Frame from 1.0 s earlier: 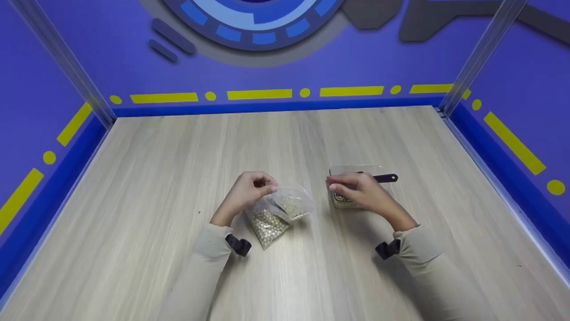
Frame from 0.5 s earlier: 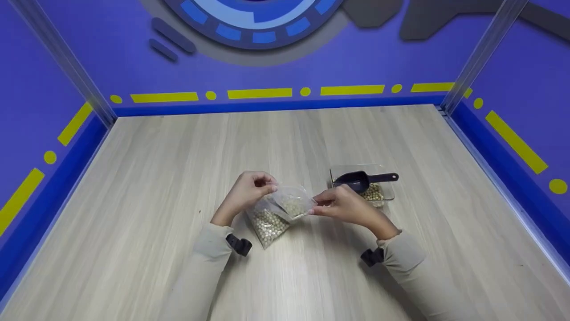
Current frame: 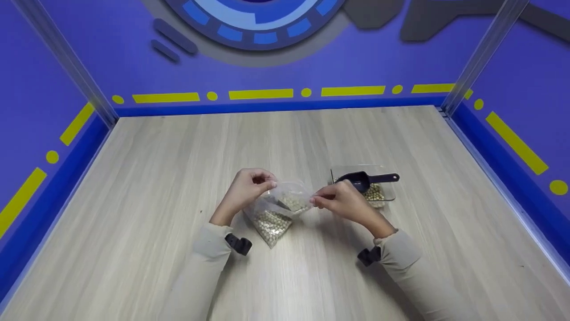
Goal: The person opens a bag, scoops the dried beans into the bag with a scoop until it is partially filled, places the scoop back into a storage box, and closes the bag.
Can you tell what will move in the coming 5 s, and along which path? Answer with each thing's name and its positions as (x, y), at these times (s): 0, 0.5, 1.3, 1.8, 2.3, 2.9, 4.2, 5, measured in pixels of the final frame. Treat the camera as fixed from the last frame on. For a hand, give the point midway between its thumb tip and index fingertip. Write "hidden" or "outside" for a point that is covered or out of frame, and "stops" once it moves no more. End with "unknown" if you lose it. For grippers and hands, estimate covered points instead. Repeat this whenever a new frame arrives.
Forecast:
clear zip bag of dried beans: (279, 211) (283, 206) (300, 200) (301, 202) stops
left hand: (279, 187) (279, 181) (287, 183) (286, 186) (285, 189) (289, 187) stops
right hand: (315, 204) (319, 192) (331, 182) (333, 183) (333, 185) (330, 184) (324, 185) (319, 187)

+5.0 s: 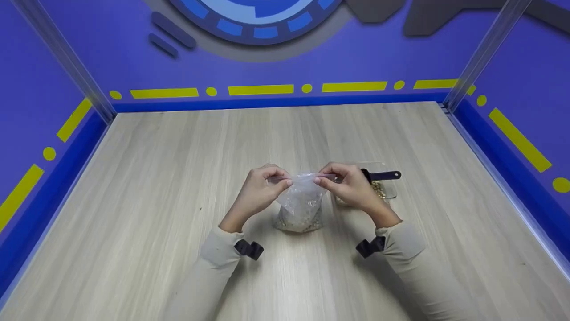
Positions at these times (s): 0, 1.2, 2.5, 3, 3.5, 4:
left hand: (294, 185) (296, 185) (291, 184) (285, 183) (281, 182) (282, 176)
right hand: (320, 185) (305, 186) (315, 183) (327, 182) (332, 182) (332, 176)

